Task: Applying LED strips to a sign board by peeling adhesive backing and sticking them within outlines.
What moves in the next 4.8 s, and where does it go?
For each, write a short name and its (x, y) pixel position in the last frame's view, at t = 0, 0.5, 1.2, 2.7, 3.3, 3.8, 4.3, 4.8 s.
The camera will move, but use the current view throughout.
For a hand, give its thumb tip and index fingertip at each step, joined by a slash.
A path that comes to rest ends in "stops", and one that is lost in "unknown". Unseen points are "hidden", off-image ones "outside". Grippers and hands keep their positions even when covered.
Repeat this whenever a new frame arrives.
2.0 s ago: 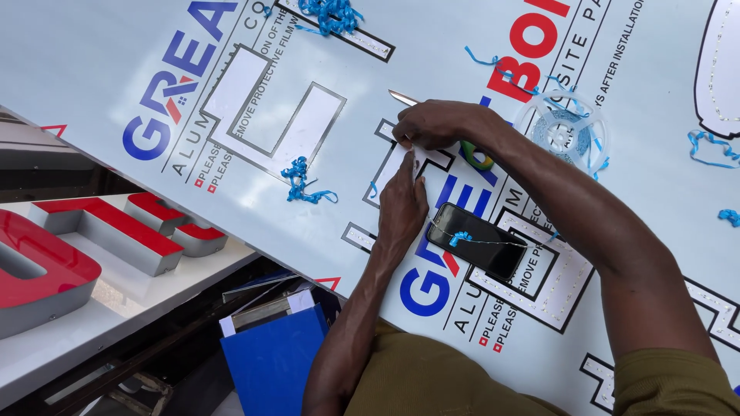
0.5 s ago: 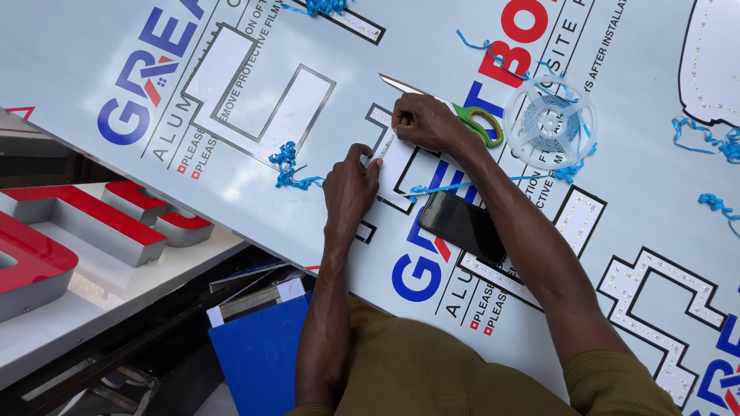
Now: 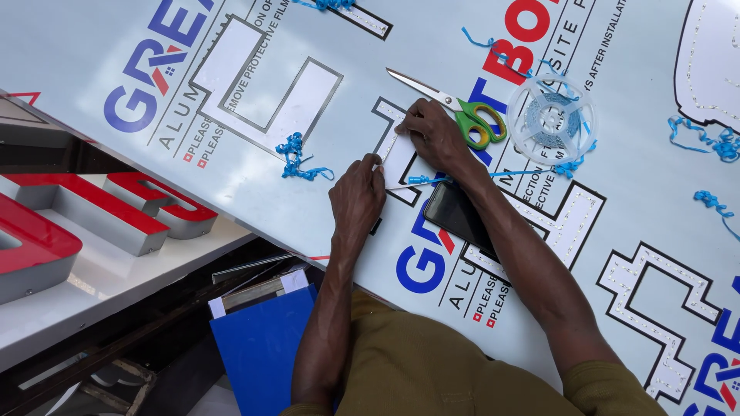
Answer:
white LED strip: (387, 157) (382, 168) (374, 179) (384, 181) (398, 189) (406, 190) (408, 190) (411, 194)
blue adhesive backing ribbon: (425, 180) (425, 180) (425, 180) (425, 180) (476, 181) (463, 201) (469, 164) (469, 164)
left hand: (377, 169)/(379, 165) (376, 170)/(374, 166) (379, 151)/(384, 151) (376, 173)/(375, 169) (379, 205)/(389, 180) (390, 209)/(395, 185) (391, 210)/(397, 182) (395, 217)/(406, 193)
right hand: (410, 129)/(402, 131) (396, 173)/(381, 166) (369, 196)/(367, 181) (398, 187)/(399, 181) (410, 192)/(416, 198) (454, 190)/(455, 186) (420, 206)/(420, 187) (422, 199)/(418, 194)

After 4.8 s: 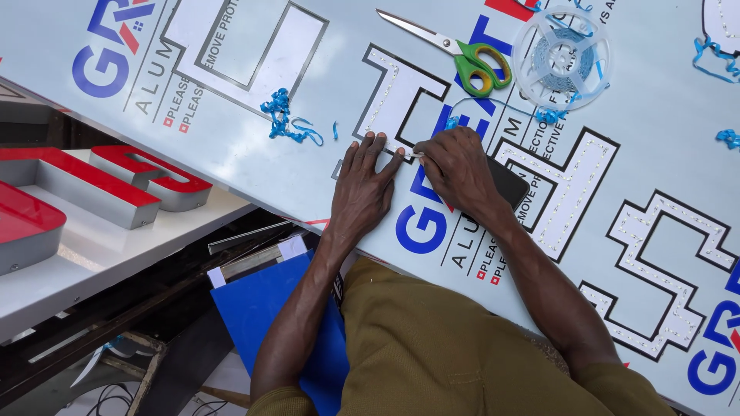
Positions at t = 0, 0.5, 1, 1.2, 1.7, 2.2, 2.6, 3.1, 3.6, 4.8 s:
white LED strip: (408, 151) (406, 150) (393, 142) (385, 138) (402, 143) (397, 148) (396, 138) (391, 137) (379, 122) (394, 122)
blue adhesive backing ribbon: (454, 120) (454, 120) (454, 120) (454, 120) (454, 120) (454, 120) (454, 120) (454, 120) (454, 120) (410, 98)
left hand: (392, 177)/(404, 151) (393, 180)/(406, 154) (394, 180)/(407, 159) (394, 180)/(407, 160) (392, 180)/(410, 153) (393, 179)/(409, 154) (401, 180)/(403, 147) (394, 179)/(407, 149) (392, 136)/(375, 108) (388, 135)/(389, 135)
right hand: (421, 157)/(416, 151) (417, 147)/(418, 147) (402, 144)/(399, 138) (392, 134)/(381, 122) (407, 138)/(412, 137) (397, 143)/(397, 135) (396, 127)/(389, 123) (383, 132)/(384, 127) (382, 117)/(390, 113) (390, 110)/(398, 109)

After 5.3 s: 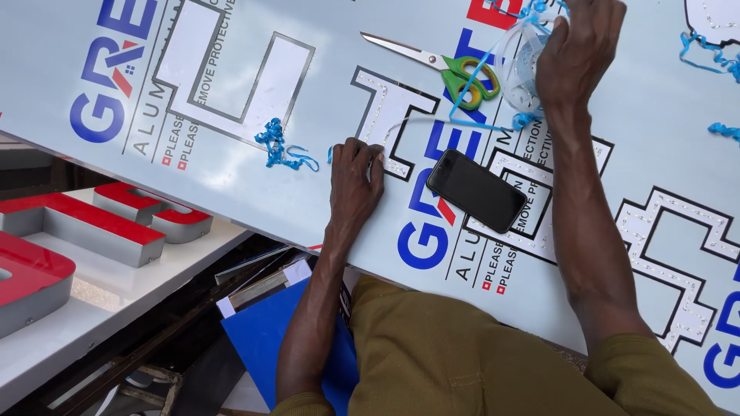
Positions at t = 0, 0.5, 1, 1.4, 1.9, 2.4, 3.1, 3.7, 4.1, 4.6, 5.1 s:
green-handled scissors: (439, 62) (439, 62) (439, 62) (439, 62) (439, 62) (439, 62) (439, 62) (439, 62) (439, 62) (441, 54) (495, 106)
clear plastic LED reel: (530, 64) (547, 68) stops
white LED strip: (397, 126) (391, 134) (395, 124) (394, 121) (404, 92) (412, 90) (409, 99) (425, 99) (432, 102) stops
blue adhesive backing ribbon: (468, 90) (468, 90) (468, 90) (468, 90) (468, 90) (468, 90) (468, 90) (481, 102) (472, 111) (478, 99) (478, 99)
left hand: (377, 155)/(381, 152) (375, 161)/(385, 146) (383, 166)/(388, 133) (382, 141)/(387, 128) (399, 98)/(397, 104) (404, 92)/(404, 93) (403, 94)/(411, 99) (392, 104)/(404, 104) (424, 104)/(428, 102) (426, 105)/(427, 105) (422, 97)/(424, 101)
right hand: (562, 13)/outside (398, 118)/(408, 117) (394, 116)/(406, 114) (393, 116)/(404, 101) (406, 79)/(404, 75) (413, 78)/(413, 75) (416, 97)/(421, 93) (499, 100)/(499, 102) (493, 98)/(486, 95) (461, 82)/(471, 68) (514, 135)/(475, 143)

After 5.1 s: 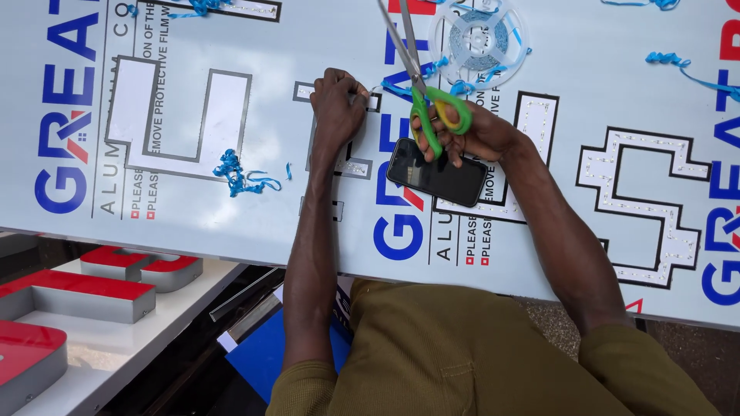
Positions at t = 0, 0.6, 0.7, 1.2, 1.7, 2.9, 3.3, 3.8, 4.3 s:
green-handled scissors: (420, 88) (443, 131) (441, 130) (430, 127) (422, 124) (416, 126) (428, 110) stops
left hand: (362, 95)/(365, 98) (359, 93)/(364, 97) (360, 94)/(363, 97) (361, 94)/(364, 96) (360, 94)/(365, 97) (360, 93)/(364, 95) (354, 103)/(369, 100) (369, 100)/(374, 98) (368, 120)/(371, 100)
right hand: (442, 110)/(414, 127) (478, 143)/(464, 159) (477, 143)/(461, 159) (465, 140)/(453, 155) (457, 139)/(448, 155) (444, 143)/(436, 155) (452, 140)/(437, 142) (451, 135)/(438, 141) (449, 130)/(435, 138)

